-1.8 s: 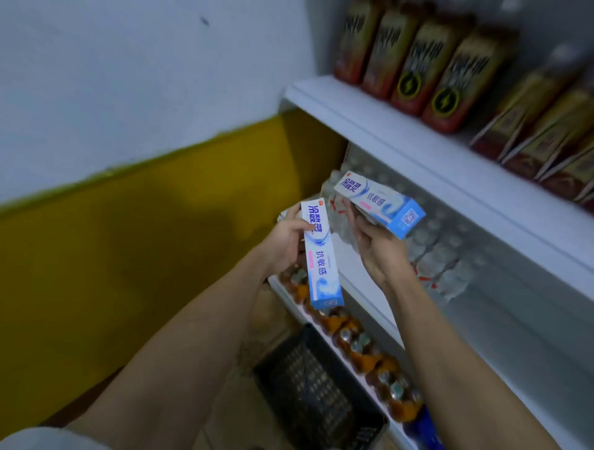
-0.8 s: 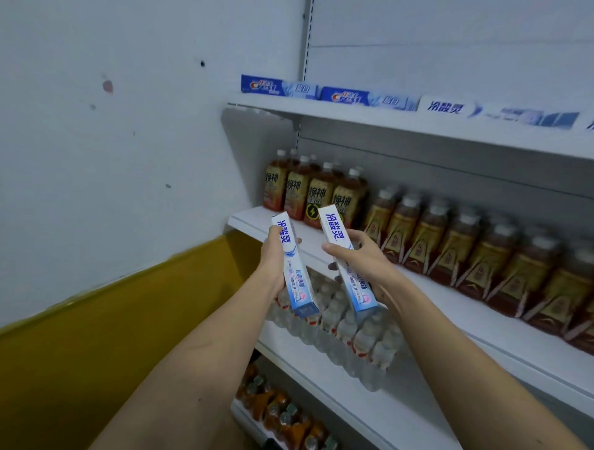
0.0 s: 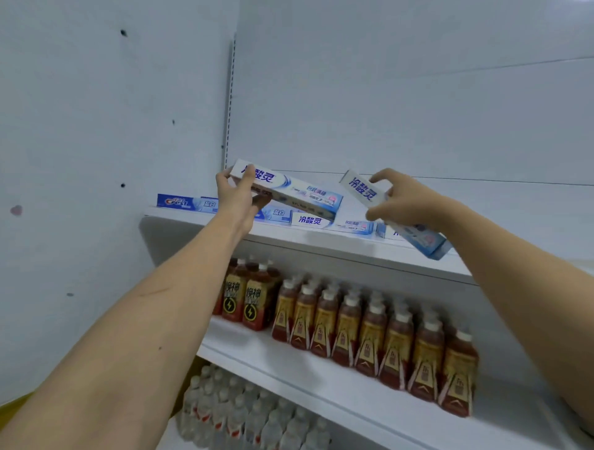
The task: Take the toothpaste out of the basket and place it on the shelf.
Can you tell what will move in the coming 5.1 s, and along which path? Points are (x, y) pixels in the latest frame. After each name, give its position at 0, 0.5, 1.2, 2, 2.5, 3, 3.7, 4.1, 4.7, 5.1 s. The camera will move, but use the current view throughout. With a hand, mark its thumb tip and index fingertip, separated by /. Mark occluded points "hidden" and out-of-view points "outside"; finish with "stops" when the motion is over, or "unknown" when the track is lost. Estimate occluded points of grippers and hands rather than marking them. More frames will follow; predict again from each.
white and light blue toothpaste box: (286, 189) (332, 216) (331, 225) (339, 227) stops
white and light blue toothpaste box: (394, 215) (420, 237) (419, 235) (425, 236) hidden hidden hidden hidden hidden hidden
blue Crest toothpaste box: (188, 203) (188, 203) (188, 203) (188, 203) (188, 203) (188, 203) (190, 203) (206, 205) (213, 208) (217, 207)
left hand: (255, 170)/(244, 172) (309, 209)/(303, 197) (296, 222)/(305, 210) (202, 197)/(213, 205) (102, 189)/(117, 202) (118, 189)/(129, 195) (177, 203)/(183, 190) (196, 201)/(203, 198) (207, 211)/(225, 202) (218, 188)/(223, 197)
right hand: (369, 216)/(367, 181) (419, 244)/(408, 225) (432, 234)/(409, 227) (271, 197)/(270, 195) (184, 187)/(201, 201) (197, 183)/(208, 193) (209, 208)/(217, 196) (222, 213)/(231, 205) (217, 213)/(236, 203) (219, 197)/(243, 199)

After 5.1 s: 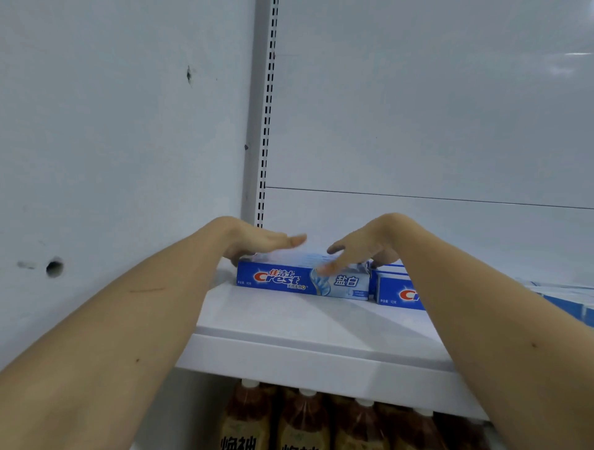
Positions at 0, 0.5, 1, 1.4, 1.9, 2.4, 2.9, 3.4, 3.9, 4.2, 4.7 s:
blue Crest toothpaste box: (303, 279) (326, 283) (326, 283) (326, 283) (326, 283) (326, 283) (326, 283) (312, 280) (363, 288) stops
blue Crest toothpaste box: (401, 292) (401, 292) (446, 295) (430, 288) (430, 287) (430, 285) (440, 287) (424, 292) (453, 291) (442, 287) (440, 291)
left hand: (304, 237)/(282, 248) (302, 228)/(273, 241) (440, 298)/(411, 257) (423, 300)/(397, 262) (399, 287)/(394, 264) (390, 240)/(354, 257) (387, 258)/(354, 288) (281, 242)/(253, 233) (410, 271)/(389, 257) (390, 283)/(389, 257) (409, 288)/(395, 254)
right hand: (315, 259)/(333, 252) (349, 214)/(355, 227) (484, 299)/(456, 254) (469, 301)/(475, 273) (452, 248)/(459, 258) (459, 248)/(461, 261) (462, 253)/(465, 265) (356, 275)/(375, 270) (464, 298)/(460, 275) (452, 292)/(448, 275) (473, 246)/(475, 227)

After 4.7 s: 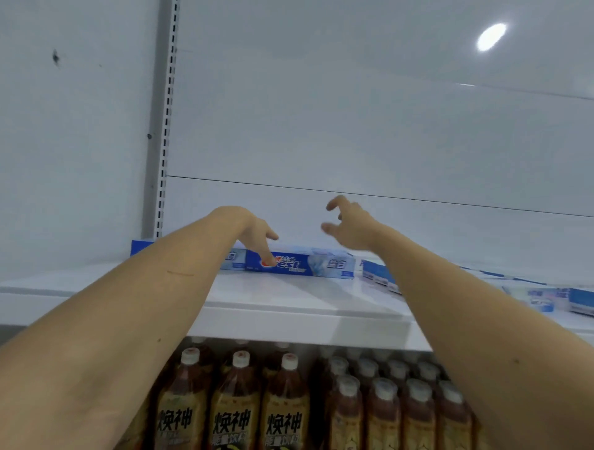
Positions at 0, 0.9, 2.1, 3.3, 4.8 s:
white and light blue toothpaste box: (515, 296) (480, 293) (414, 282) (404, 282) (442, 286)
blue Crest toothpaste box: (300, 264) (274, 260) stops
left hand: (275, 262)/(275, 236) (466, 307)/(430, 269) (377, 241)/(340, 258) (375, 253)/(343, 270) (468, 263)/(425, 234)
right hand: (322, 225)/(329, 211) (500, 305)/(472, 264) (425, 256)/(446, 268) (415, 256)/(423, 254) (521, 214)/(503, 211)

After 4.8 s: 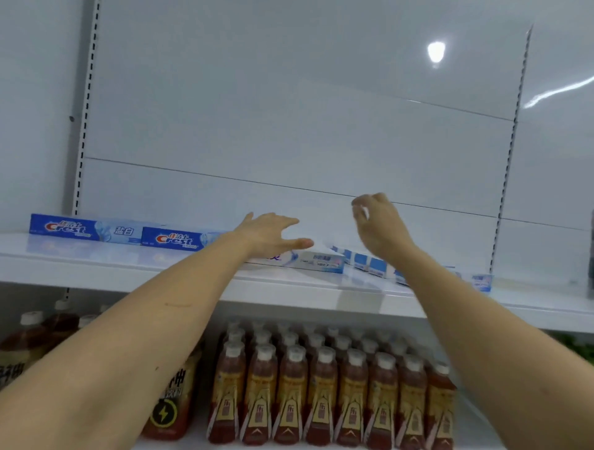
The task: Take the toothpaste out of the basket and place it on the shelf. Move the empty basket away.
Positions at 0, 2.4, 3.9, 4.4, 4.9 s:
white and light blue toothpaste box: (457, 279) (367, 273) (453, 335) hidden hidden
left hand: (313, 241)/(298, 219) (349, 242)/(317, 243) outside unknown
right hand: (357, 203)/(353, 201) (380, 245)/(387, 250) outside outside unknown

